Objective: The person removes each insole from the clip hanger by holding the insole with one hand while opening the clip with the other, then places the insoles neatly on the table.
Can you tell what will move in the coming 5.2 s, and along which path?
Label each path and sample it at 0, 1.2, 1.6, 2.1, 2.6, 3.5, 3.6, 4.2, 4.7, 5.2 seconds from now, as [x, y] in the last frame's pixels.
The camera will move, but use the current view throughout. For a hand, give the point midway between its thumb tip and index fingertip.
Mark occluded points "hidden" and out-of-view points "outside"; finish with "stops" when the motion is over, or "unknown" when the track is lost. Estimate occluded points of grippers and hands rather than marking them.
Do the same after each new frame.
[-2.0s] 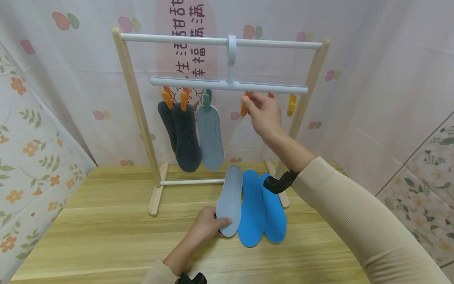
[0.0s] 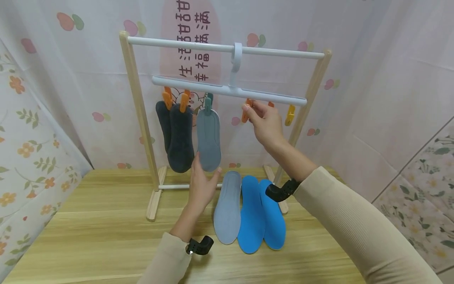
light gray insole: [209, 140] [218, 153] [218, 155] [216, 155] [217, 156] [216, 157] [216, 158] [220, 179] [218, 194] [214, 200]
left hand: [211, 160] [226, 172] [225, 173] [223, 174] [223, 174] [222, 175] [222, 175] [223, 199] [221, 210] [217, 215]
right hand: [246, 104] [245, 103] [249, 102] [234, 128] [218, 113] [214, 101] stops

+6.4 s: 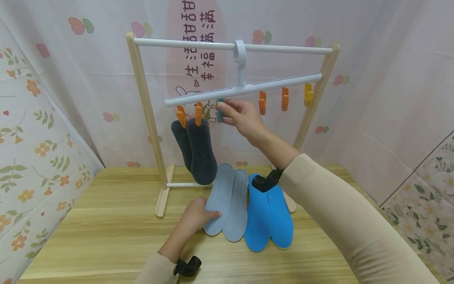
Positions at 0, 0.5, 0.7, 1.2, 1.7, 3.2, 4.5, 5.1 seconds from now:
dark gray insole: [202, 151] [202, 151] [202, 151] [200, 154] [200, 159] [201, 162] [198, 171] [200, 190]
left hand: [219, 214] [205, 188] [198, 176] [201, 173] [201, 176] [201, 177] [199, 186] [200, 194]
right hand: [220, 102] [220, 102] [220, 102] [219, 103] [219, 108] [199, 104] [191, 97] [186, 96]

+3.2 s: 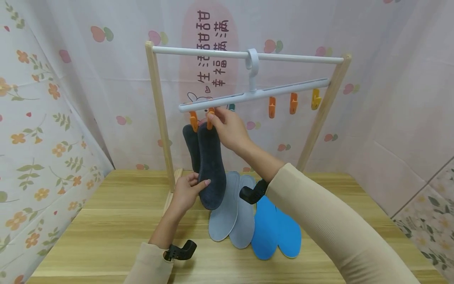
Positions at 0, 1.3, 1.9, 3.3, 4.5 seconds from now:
dark gray insole: [211, 166] [208, 176] [209, 194] [209, 209] [209, 209]
dark gray insole: [192, 148] [192, 148] [192, 148] [192, 148] [197, 170]
left hand: [210, 182] [207, 190] [208, 199] [199, 186] [198, 184]
right hand: [211, 109] [204, 103] [199, 102] [203, 109] [211, 113]

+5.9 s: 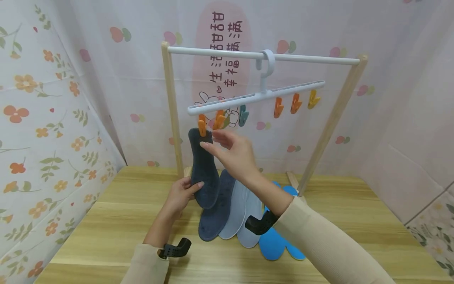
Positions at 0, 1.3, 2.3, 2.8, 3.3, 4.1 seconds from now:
dark gray insole: [204, 168] [204, 169] [188, 176] [194, 190] [201, 197] [202, 201]
white clip hanger: [261, 95] [267, 94] [266, 96] [269, 96] stops
left hand: [205, 182] [204, 185] [185, 191] [193, 199] [199, 203] [195, 209]
right hand: [209, 138] [204, 119] [199, 113] [202, 118] [203, 121] [204, 121]

